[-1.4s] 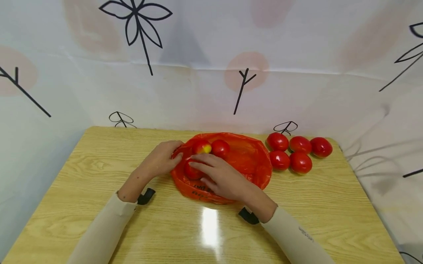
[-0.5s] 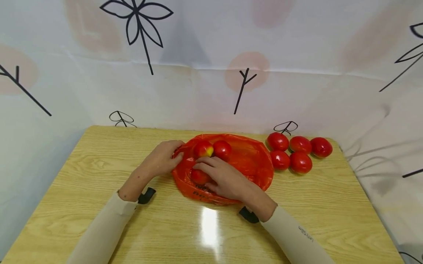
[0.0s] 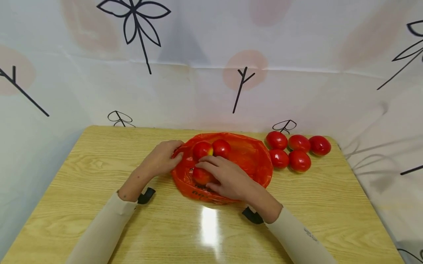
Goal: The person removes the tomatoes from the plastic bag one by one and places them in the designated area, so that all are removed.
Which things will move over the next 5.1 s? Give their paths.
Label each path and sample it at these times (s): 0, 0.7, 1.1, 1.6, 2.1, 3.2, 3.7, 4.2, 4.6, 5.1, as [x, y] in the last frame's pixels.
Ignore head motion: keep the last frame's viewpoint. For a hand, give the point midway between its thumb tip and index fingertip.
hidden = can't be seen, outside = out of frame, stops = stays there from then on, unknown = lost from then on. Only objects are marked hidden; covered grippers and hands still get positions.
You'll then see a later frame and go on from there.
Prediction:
red and yellow tomato: [203, 175] [215, 174] [225, 175] [239, 173] [254, 170] [292, 161] [307, 157] [319, 156] [326, 155] [328, 158]
right hand: [207, 178] [219, 177] [230, 179] [243, 178] [258, 175] [297, 164] [314, 159] [326, 157] [333, 157] [334, 158]

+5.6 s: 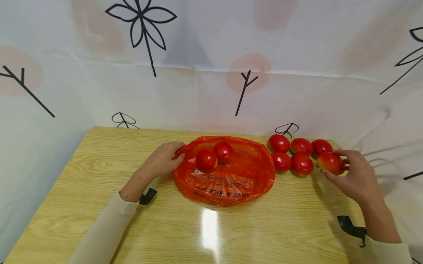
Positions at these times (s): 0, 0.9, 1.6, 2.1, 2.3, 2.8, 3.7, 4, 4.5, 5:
right hand: [336, 164] [334, 168] [331, 169] [333, 167] [334, 163] [329, 159] [310, 153] [302, 153] [286, 153] [271, 153]

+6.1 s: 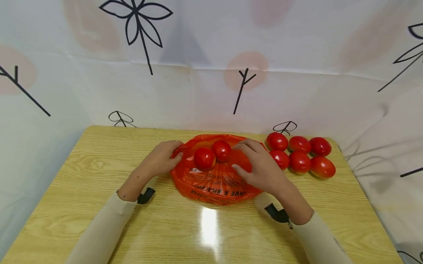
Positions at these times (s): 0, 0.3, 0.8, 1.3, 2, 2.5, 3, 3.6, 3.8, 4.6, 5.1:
red tomato: [204, 158] [204, 158] [204, 158] [204, 158] [203, 159] [205, 161] [205, 163] [205, 163] [205, 164] [217, 163] [227, 163]
right hand: [238, 160] [230, 162] [221, 165] [213, 167] [205, 165] [207, 167] [208, 166] [207, 166] [207, 168] [220, 166] [230, 168]

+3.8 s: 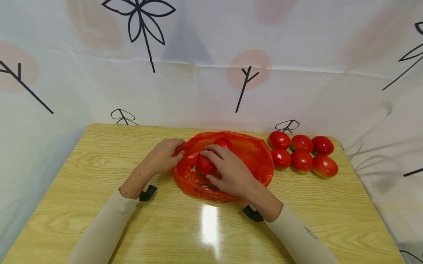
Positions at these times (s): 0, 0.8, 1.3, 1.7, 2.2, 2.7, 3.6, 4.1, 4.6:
red tomato: [207, 162] [220, 161] [229, 161] [237, 164] [250, 166] [264, 168] [284, 174] [291, 176] [292, 178]
right hand: [209, 166] [222, 165] [232, 166] [240, 168] [253, 170] [269, 170] [289, 177] [295, 179] [298, 181]

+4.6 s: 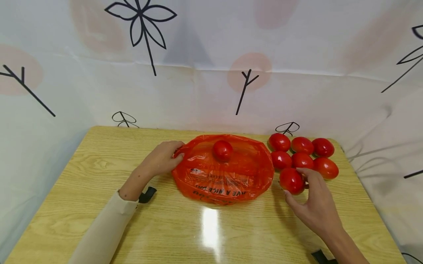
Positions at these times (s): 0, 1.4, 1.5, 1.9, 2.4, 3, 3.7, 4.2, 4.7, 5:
right hand: [298, 183] [292, 186] [291, 186] [291, 185] [288, 177] [274, 168] [251, 162] [238, 159] [231, 155] [229, 153]

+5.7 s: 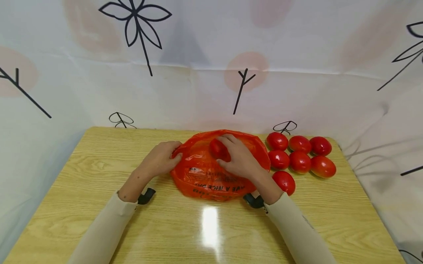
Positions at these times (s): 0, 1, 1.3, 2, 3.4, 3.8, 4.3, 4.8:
red tomato: [219, 148] [220, 153] [220, 154] [225, 154] [255, 163] [267, 166] [280, 169] [292, 171]
right hand: [223, 150] [223, 155] [222, 155] [228, 156] [261, 165] [272, 169] [285, 171] [295, 172]

